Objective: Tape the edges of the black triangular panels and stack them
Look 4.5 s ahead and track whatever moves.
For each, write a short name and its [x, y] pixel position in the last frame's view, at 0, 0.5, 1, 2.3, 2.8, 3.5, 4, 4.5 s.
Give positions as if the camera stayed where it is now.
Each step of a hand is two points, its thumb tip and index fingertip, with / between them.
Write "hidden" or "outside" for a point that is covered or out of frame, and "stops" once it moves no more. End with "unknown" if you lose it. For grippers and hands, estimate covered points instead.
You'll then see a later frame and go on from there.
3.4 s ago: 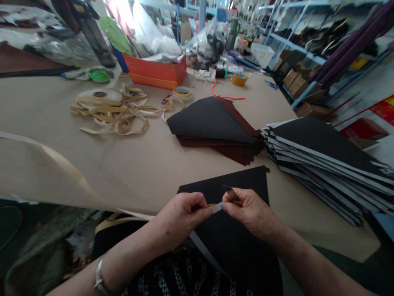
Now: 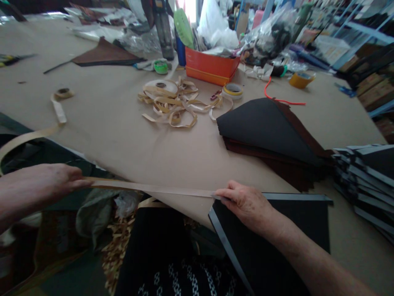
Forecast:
black triangular panel: [274, 243] [287, 263] [287, 263] [266, 237] outside outside stops
black triangular panel: [262, 129] [262, 129] [262, 129] [262, 129] [262, 129] [258, 122] [262, 117] [274, 192]
yellow-handled blade: [281, 198] [236, 196] [225, 214] [335, 247] outside [285, 151] [296, 148] [325, 248]
long strip of tape with tan backing: [148, 188] [141, 186] [165, 158] hidden hidden [191, 166] [190, 168] [260, 224]
left hand: [96, 174]/[84, 182] [207, 194]/[206, 196] [207, 195]/[205, 194] unknown
right hand: [224, 198]/[215, 196] [233, 198]/[229, 205] [220, 206]/[216, 190] [324, 247]/[323, 247] outside [285, 154]/[282, 146] [301, 148]/[291, 146] [321, 246]/[307, 227]

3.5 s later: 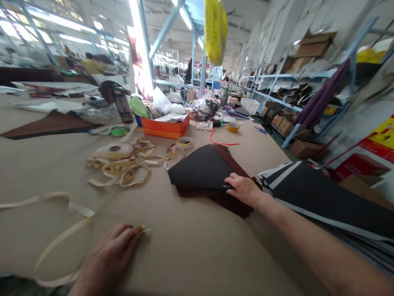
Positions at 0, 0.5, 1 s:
black triangular panel: [202, 169] [200, 167] [220, 231]
yellow-handled blade: [228, 187] [230, 184] [271, 275]
long strip of tape with tan backing: [142, 229] [141, 232] [198, 276]
left hand: [141, 236]/[140, 238] [140, 235]/[138, 242] [197, 280]/outside
right hand: [228, 190]/[226, 184] [232, 185]/[228, 184] [268, 275]/[256, 257]

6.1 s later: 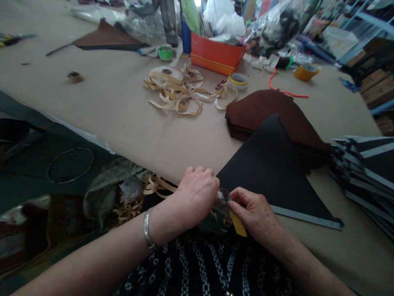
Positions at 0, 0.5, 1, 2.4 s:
yellow-handled blade: [234, 214] [236, 224] [239, 217] [369, 285]
long strip of tape with tan backing: [220, 195] [223, 207] [225, 197] [265, 207]
left hand: [216, 191]/[213, 193] [214, 202]/[210, 204] [226, 199]/[215, 204] [264, 208]/[250, 210]
right hand: [230, 203]/[229, 208] [228, 208]/[230, 210] [235, 204]/[241, 209] [336, 273]/[337, 277]

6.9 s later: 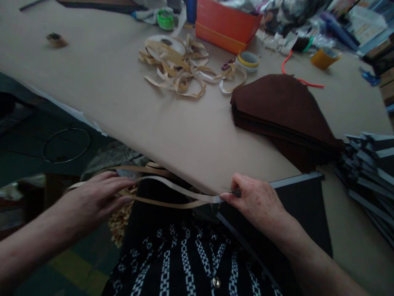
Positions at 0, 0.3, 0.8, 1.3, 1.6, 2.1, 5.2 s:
black triangular panel: [289, 226] [289, 230] [289, 230] [289, 230] [289, 230] [289, 230] outside
yellow-handled blade: [236, 192] [248, 182] [243, 200] [249, 206] [239, 211] [227, 217] hidden
long strip of tape with tan backing: [169, 186] [211, 202] [215, 203] [225, 203] [221, 195] [217, 195] [201, 137]
right hand: [225, 193]/[236, 192] [248, 185]/[249, 191] [245, 203]/[240, 210] [245, 198]/[238, 195] [240, 199]/[231, 189] [228, 208]/[221, 190] outside

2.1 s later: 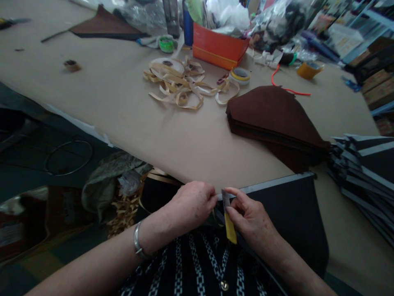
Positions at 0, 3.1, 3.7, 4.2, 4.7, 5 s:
black triangular panel: [283, 224] outside outside stops
black triangular panel with brown back: [273, 115] [273, 115] [273, 100] [274, 128] [277, 163] [277, 163]
yellow-handled blade: [228, 217] hidden [289, 121] [284, 134] [277, 151] [270, 169]
long strip of tape with tan backing: [218, 197] [201, 145] [200, 145] [201, 144] [215, 160] [235, 180]
left hand: [218, 197]/[209, 208] [201, 148]/[197, 151] [200, 147]/[196, 151] [201, 146]/[196, 153] [214, 162]/[207, 170] [234, 182]/[227, 188]
right hand: [228, 208]/[221, 192] outside [284, 123]/[281, 124] unknown

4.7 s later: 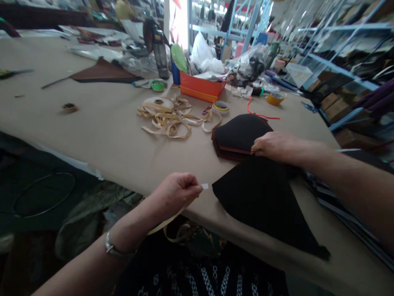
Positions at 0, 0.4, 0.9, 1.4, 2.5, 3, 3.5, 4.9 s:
yellow-handled blade: [256, 172] [251, 190] [257, 203] [268, 205] [334, 238] [329, 236] hidden hidden
long strip of tape with tan backing: [203, 187] [223, 203] [235, 211] [245, 217] [265, 221] [261, 223] [269, 222] [210, 207]
left hand: [202, 189]/[197, 196] [222, 205]/[216, 212] [229, 209]/[219, 214] [244, 224]/[230, 230] [238, 211]/[226, 214] unknown
right hand: [258, 153]/[256, 153] [233, 198]/[230, 193] [243, 211]/[247, 217] [253, 214]/[257, 220] [321, 239]/[323, 248] [322, 240]/[324, 247] [319, 236]/[315, 236] [262, 224]/[255, 227]

